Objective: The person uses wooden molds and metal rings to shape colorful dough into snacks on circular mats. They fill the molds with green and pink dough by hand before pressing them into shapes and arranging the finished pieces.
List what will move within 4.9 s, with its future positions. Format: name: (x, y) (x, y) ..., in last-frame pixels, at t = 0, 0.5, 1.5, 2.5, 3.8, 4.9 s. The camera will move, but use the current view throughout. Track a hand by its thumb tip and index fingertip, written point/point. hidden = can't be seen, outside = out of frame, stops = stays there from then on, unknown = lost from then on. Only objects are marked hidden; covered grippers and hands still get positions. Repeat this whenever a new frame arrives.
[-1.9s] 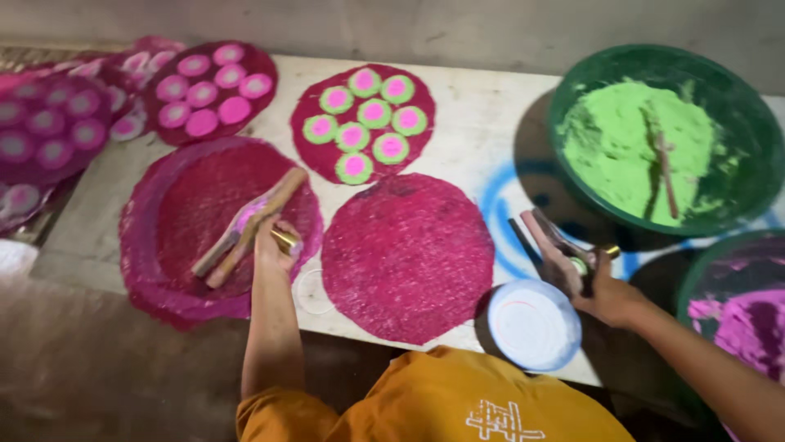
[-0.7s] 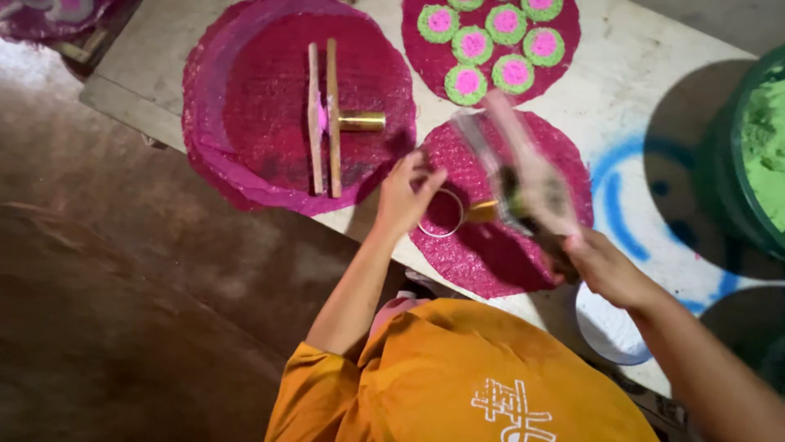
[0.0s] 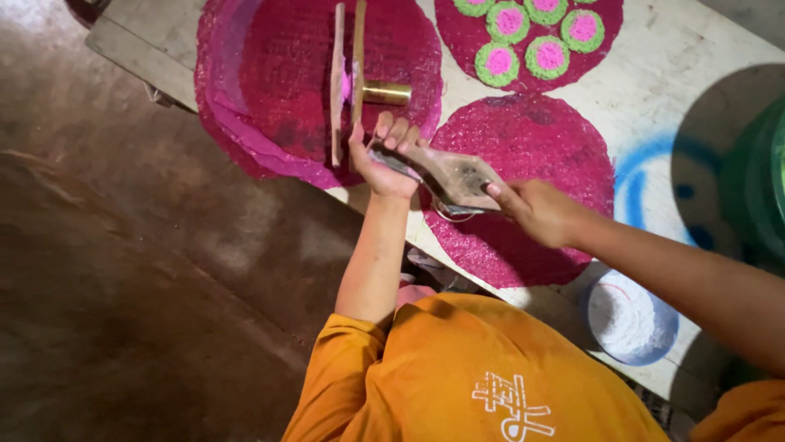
wooden press with brass tube and green dough: (456, 180) (473, 169) (622, 183) (609, 413) (481, 170) (505, 190)
thin white shaping ring: (454, 205) (454, 205) (465, 201) (487, 174) stops
left hand: (354, 125)/(381, 137) (382, 114)/(401, 132) (474, 225)/(449, 161) (561, 376)/(581, 370) (479, 201)/(484, 201) (515, 217)/(517, 218)
right hand: (493, 187)/(508, 216) (508, 179)/(522, 199) (674, 224)/(618, 244) outside/(697, 441) (730, 298)/(765, 268) outside

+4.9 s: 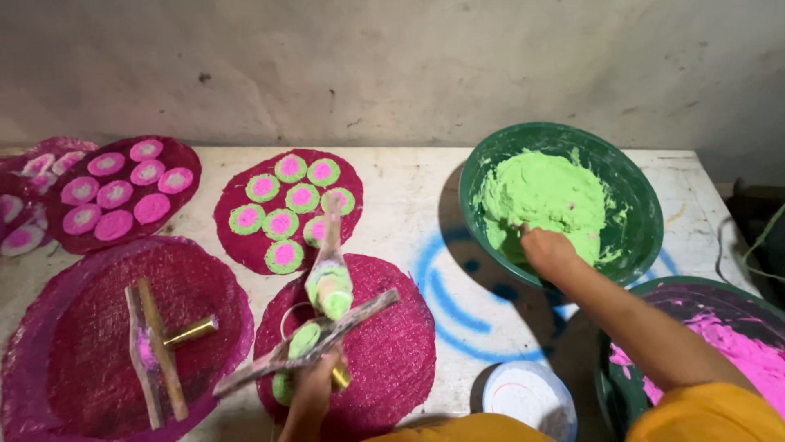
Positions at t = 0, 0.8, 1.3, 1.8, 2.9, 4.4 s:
wooden press with brass tube and green dough: (316, 329) (287, 314) (301, 276) (330, 296) (267, 269) (247, 294)
wooden spatula stick with green dough: (525, 230) (521, 208) (545, 218) (401, 290) (345, 320) (346, 343)
left hand: (334, 347)/(340, 345) (307, 324)/(299, 303) (313, 286)/(306, 269) (294, 282)/(322, 271) (272, 282)/(245, 234) (267, 297)/(266, 288)
right hand: (529, 240)/(529, 230) (533, 216)/(532, 214) (579, 236)/(562, 227) (383, 310)/(351, 298) (355, 331)/(345, 307) (342, 334)/(339, 347)

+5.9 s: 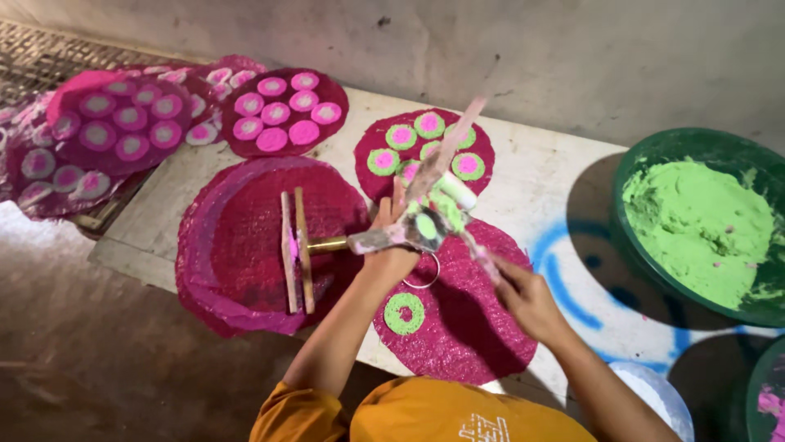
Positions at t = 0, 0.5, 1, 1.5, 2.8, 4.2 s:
wooden press with brass tube and green dough: (423, 221) (455, 236) (442, 235) (457, 229) (441, 220) (620, 302)
wooden spatula stick with green dough: (486, 262) (534, 263) (615, 281) (590, 282) (687, 228) (681, 265)
left hand: (425, 226)/(411, 185) (455, 242)/(446, 182) (457, 257)/(464, 218) (456, 242)/(458, 208) (456, 255)/(455, 251) (482, 363)/(485, 310)
right hand: (488, 283)/(481, 256) (537, 267)/(528, 261) (588, 288)/(569, 267) (576, 290)/(566, 272) (680, 232)/(711, 201) (580, 371)/(586, 334)

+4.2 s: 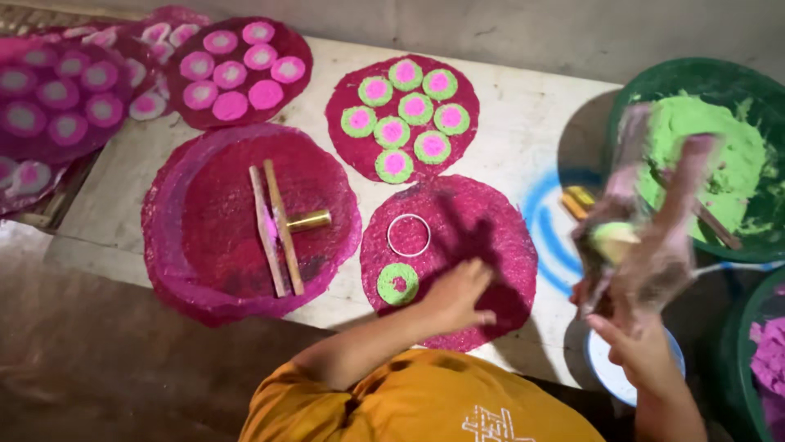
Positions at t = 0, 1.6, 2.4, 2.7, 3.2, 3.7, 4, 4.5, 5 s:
wooden press with brass tube and green dough: (628, 246) (687, 261) (500, 260) (481, 246) (459, 223) (459, 227) (457, 215) (464, 237) (566, 221)
thin white shaping ring: (408, 235) (408, 235) (408, 235) (408, 235) (408, 235) (408, 235) (408, 235) (408, 235) (441, 245)
left hand: (491, 320)/(489, 267) (441, 237)/(433, 227) (415, 187)/(447, 178) (397, 196)/(421, 177) (373, 175)/(393, 174) (381, 183)/(398, 185) (382, 165)/(400, 170) (396, 178)/(416, 182) (435, 277)/(444, 215)
right hand: (590, 319)/(593, 280) (635, 328)/(637, 284) (559, 291)/(509, 297) (538, 264)/(516, 295) (496, 227)/(504, 272) (493, 232)/(506, 273) (487, 228)/(497, 252) (506, 241)/(518, 282) (609, 254)/(554, 247)

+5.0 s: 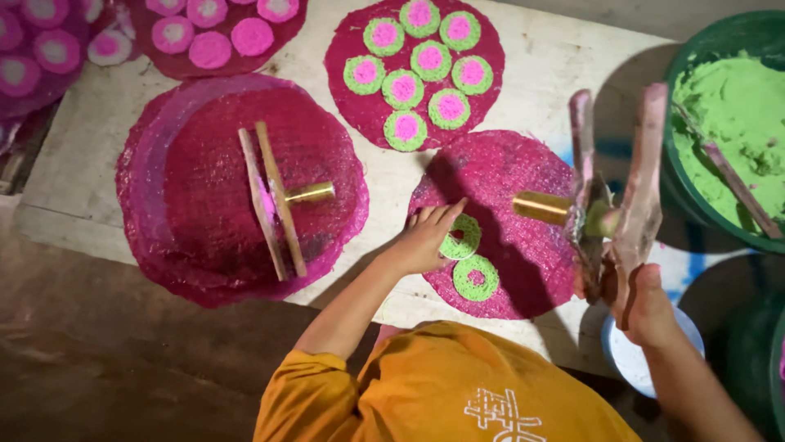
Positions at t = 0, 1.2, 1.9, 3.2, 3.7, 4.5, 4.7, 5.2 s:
wooden press with brass tube and green dough: (610, 221) (508, 208) (477, 178) (644, 207) (675, 241) (559, 429) (536, 406) (603, 297)
thin white shaping ring: (459, 236) hidden (458, 195) (466, 184) (493, 155) stops
left hand: (449, 265)/(461, 198) (423, 124)/(465, 115) (397, 124)/(414, 136) (479, 207)/(454, 148) (484, 167)/(479, 146) (513, 397)/(518, 383) (492, 382)/(517, 372) (540, 314)/(579, 304)
right hand: (662, 271)/(589, 246) (553, 216)/(529, 253) (509, 182)/(523, 215) (675, 250)/(611, 244) (696, 297)/(627, 276) outside outside outside

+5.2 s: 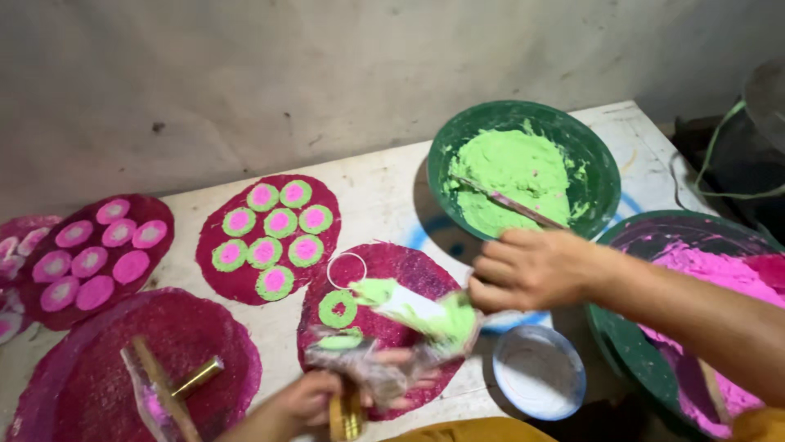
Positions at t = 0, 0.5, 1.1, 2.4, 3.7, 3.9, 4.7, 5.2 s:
wooden press with brass tube and green dough: (380, 346) (363, 324) (357, 345) (310, 320) (273, 294) (296, 294) (329, 330) (329, 332)
wooden spatula stick with green dough: (513, 205) (486, 203) (494, 192) (497, 200) (348, 351) (369, 305) (388, 309) (382, 323)
left hand: (355, 384)/(393, 361) (385, 347)/(387, 338) (374, 364)/(378, 360) (326, 331)/(317, 316) (294, 305)/(255, 273) (302, 309)/(279, 278) (335, 345)/(326, 321) (336, 348)/(334, 320)
right hand: (484, 290)/(475, 277) (507, 207)/(509, 204) (505, 195)/(505, 194) (516, 210)/(505, 200) (366, 354)/(348, 324) (376, 323)/(366, 299) (360, 344)/(340, 331) (345, 357)/(337, 347)

